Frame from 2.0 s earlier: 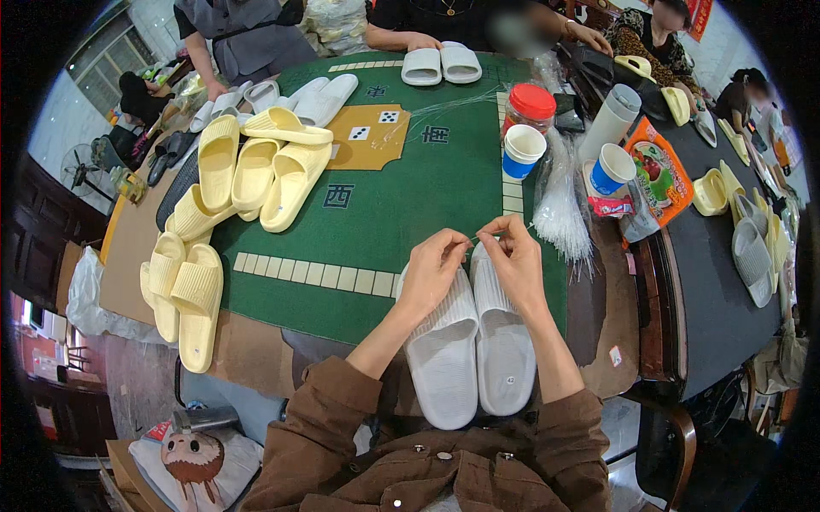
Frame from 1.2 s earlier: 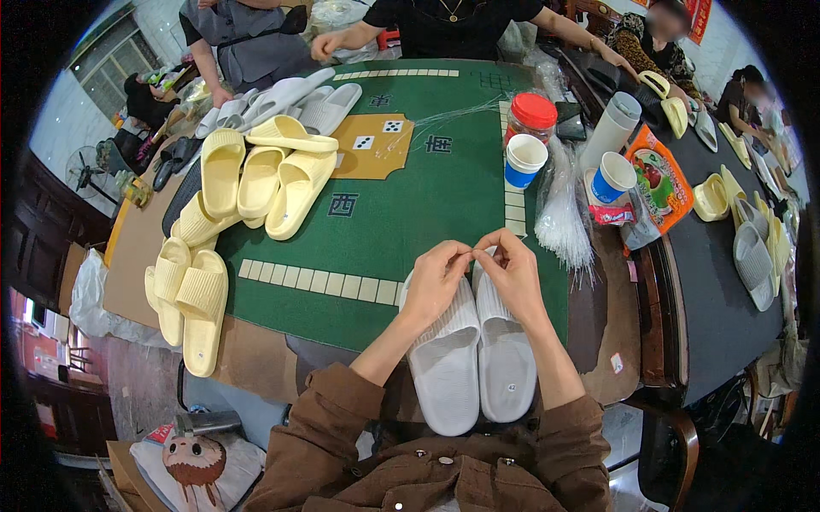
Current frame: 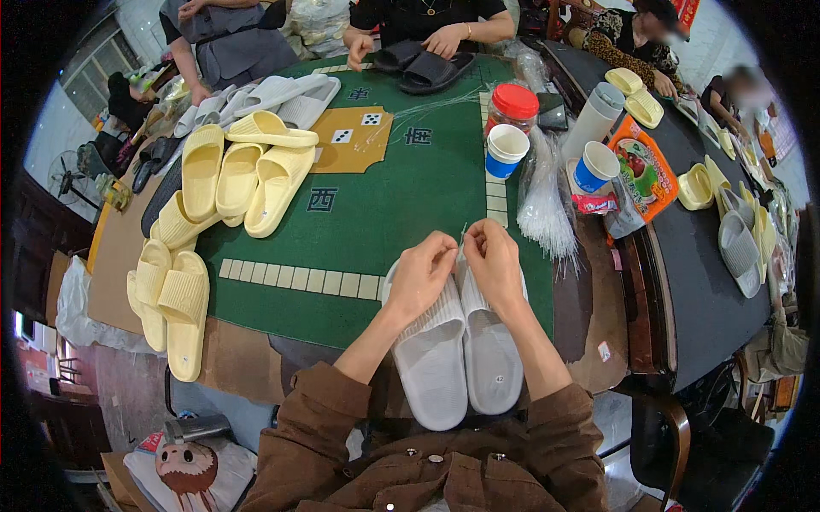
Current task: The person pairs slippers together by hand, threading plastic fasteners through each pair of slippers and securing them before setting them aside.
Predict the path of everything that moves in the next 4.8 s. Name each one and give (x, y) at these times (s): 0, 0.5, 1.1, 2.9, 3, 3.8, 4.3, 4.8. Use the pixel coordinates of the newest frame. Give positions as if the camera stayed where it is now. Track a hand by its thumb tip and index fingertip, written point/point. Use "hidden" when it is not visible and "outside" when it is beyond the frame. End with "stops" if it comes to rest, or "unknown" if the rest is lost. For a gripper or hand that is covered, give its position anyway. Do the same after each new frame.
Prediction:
clear plastic loop fastener: (463, 236) (465, 232) (460, 231) (468, 333) (466, 331) (467, 329) (467, 334) (474, 336)
left hand: (451, 250)/(449, 250) (457, 254)/(455, 251) (447, 244)/(447, 244) (451, 375)/(442, 344) (456, 374)/(442, 339) (475, 358)/(445, 325) (463, 396)/(478, 370) (480, 391)/(480, 354)
right hand: (468, 238)/(471, 236) (478, 228)/(482, 227) (469, 233)/(471, 231) (498, 340)/(493, 329) (493, 337)/(489, 320) (492, 325)/(491, 317) (491, 324)/(492, 316) (489, 327)/(494, 308)

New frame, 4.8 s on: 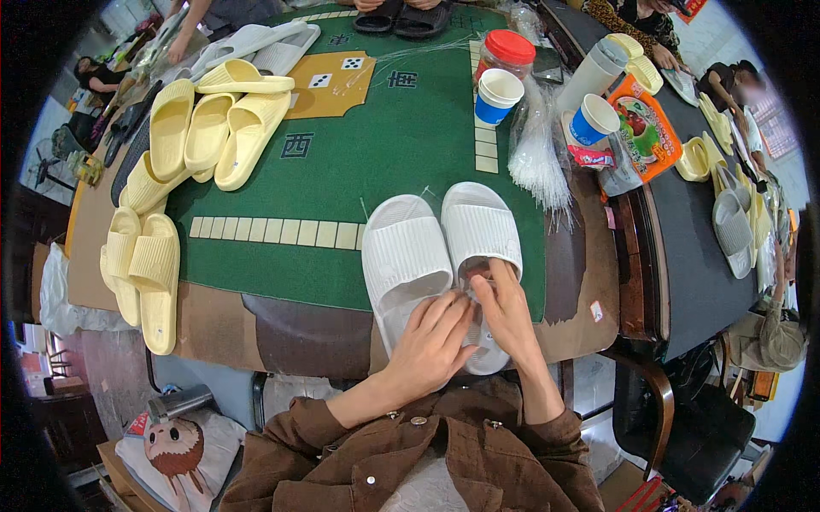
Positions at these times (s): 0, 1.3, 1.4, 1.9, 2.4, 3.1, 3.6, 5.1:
clear plastic loop fastener: (461, 289) (461, 280) (458, 281) (456, 280) (443, 164) (440, 157) (441, 161) (435, 164)
left hand: (468, 350)/(468, 309) (461, 340)/(462, 309) (428, 322)/(428, 295) (379, 233)/(365, 210) (427, 168)/(434, 165) stops
right hand: (477, 280)/(482, 260) (478, 184)/(478, 188) (479, 184)/(479, 189) (480, 184)/(477, 187) (455, 166)/(448, 161) (452, 158)/(448, 157) (447, 163)/(445, 160) (442, 163)/(438, 165)

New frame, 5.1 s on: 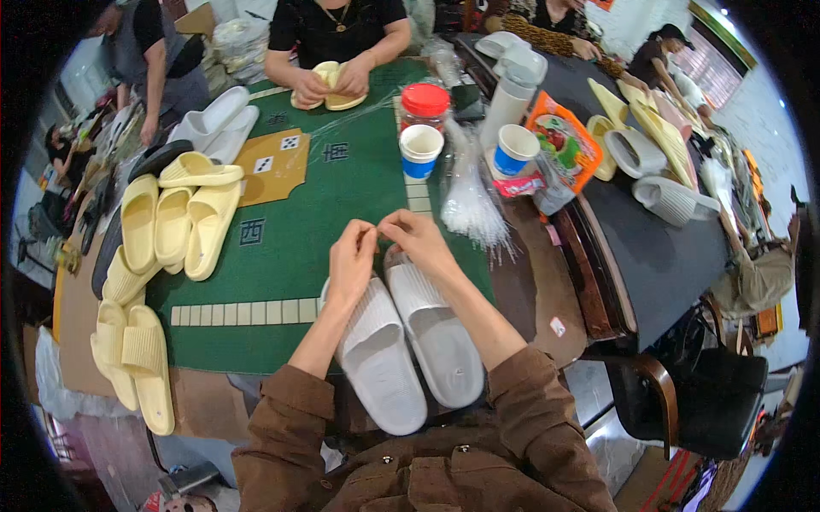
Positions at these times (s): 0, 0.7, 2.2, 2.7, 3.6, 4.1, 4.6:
pair of light gray slippers: (400, 335) (400, 335) (400, 335) (406, 326) (114, 214) (87, 279) (87, 279)
pair of light gray slippers: (674, 201) (679, 205) (622, 258) (627, 265) (490, 310) (450, 329) (448, 329)
clear plastic loop fastener: (378, 229) (392, 244) hidden (390, 251) hidden hidden hidden
left hand: (373, 231)/(373, 234) (383, 242)/(382, 243) (408, 384)/(408, 347) (441, 354)/(418, 320) (151, 198)/(134, 193) (159, 281)/(138, 260) (144, 366)/(126, 363)
right hand: (383, 228)/(381, 229) (676, 214)/(702, 215) (649, 249)/(640, 250) (653, 271)/(644, 258) (537, 330)/(534, 295) (487, 353)/(488, 309) (484, 350)/(488, 307)

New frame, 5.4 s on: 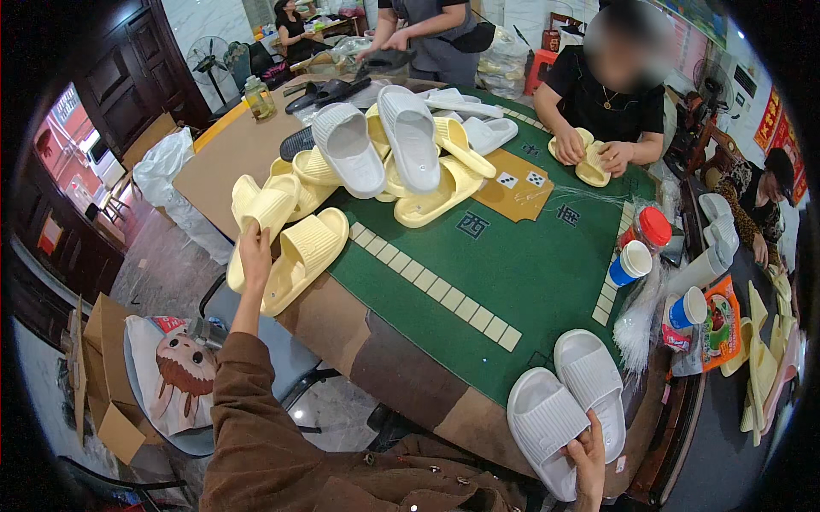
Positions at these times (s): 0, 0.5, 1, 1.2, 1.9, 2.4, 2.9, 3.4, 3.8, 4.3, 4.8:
pair of light gray slippers: (569, 407) (569, 406) (571, 409) (568, 408) (557, 404) (540, 363) (535, 363) (544, 376) stops
pair of yellow slippers: (284, 246) (284, 248) (323, 182) (349, 149) (359, 153) (360, 178) (389, 205) stops
clear plastic loop fastener: hidden hidden hidden hidden hidden hidden hidden hidden (636, 353) (644, 375) (628, 478)
left hand: (266, 230)/(258, 233) (284, 239)/(278, 234) (309, 167)/(303, 170) (350, 141)/(334, 141) (350, 153)/(333, 128) (354, 178)/(330, 160) (521, 330)/(532, 280) (561, 363)/(582, 340) (623, 348)/(642, 327) stops
right hand: (571, 439)/(590, 413) (571, 444)/(586, 418) (572, 441)/(591, 414) (569, 443)/(587, 415) (551, 435)/(574, 407) (521, 395)/(555, 358) (521, 388)/(555, 354) (642, 385)/(643, 375) (637, 356)/(641, 353) (652, 381)/(646, 382) (633, 480)/(635, 477)

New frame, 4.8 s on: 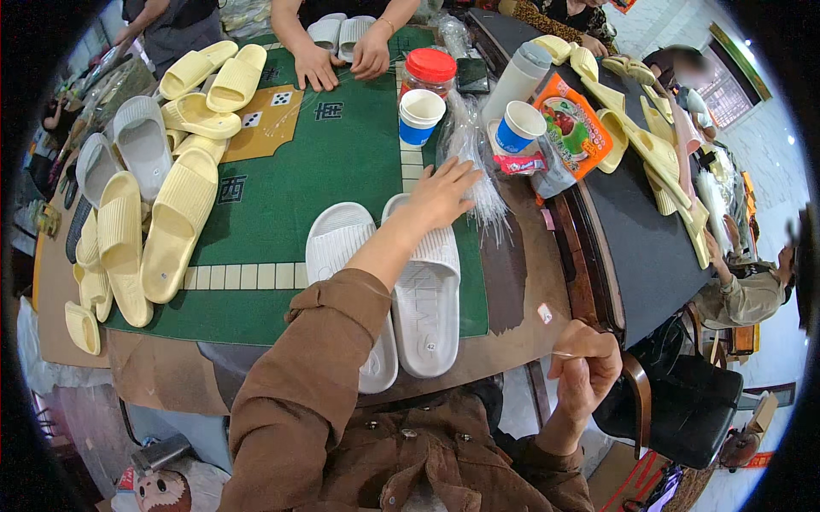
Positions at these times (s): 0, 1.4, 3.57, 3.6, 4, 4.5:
clear plastic loop fastener: (551, 353) (382, 390) (398, 306) (399, 307) (403, 291) (395, 307)
left hand: (470, 206)/(479, 173) (342, 354)/(366, 351) (415, 311)/(377, 278) (416, 308)/(378, 278) (407, 296)/(378, 274) (400, 311)/(370, 293)
right hand: (559, 352)/(559, 349) (431, 409)/(411, 400) (426, 296)/(411, 263) (426, 297)/(411, 262) (432, 293)/(411, 259) (424, 310)/(403, 279)

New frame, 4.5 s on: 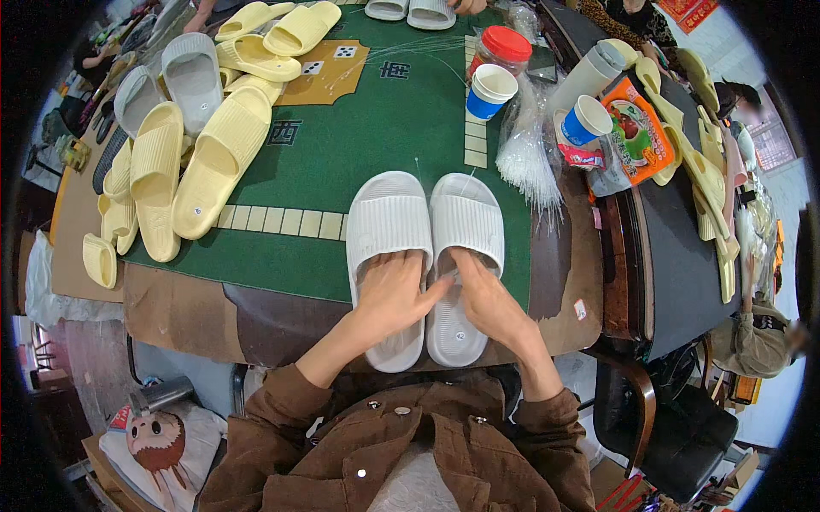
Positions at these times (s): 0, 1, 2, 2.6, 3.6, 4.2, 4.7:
clear plastic loop fastener: (439, 275) (493, 222) (442, 169) (417, 150) (432, 149) (430, 145) (437, 151)
left hand: (444, 280)/(416, 256) (445, 269)/(419, 263) (450, 267)/(424, 263) (441, 279)/(416, 255) (424, 146)/(422, 148) (417, 145)/(419, 144) (428, 153)/(432, 154)
right hand: (468, 283)/(454, 247) (508, 230)/(498, 215) (445, 147)/(440, 153) (420, 148)/(420, 154) (451, 149)/(444, 133) (438, 156)/(439, 151) (439, 155)/(443, 150)

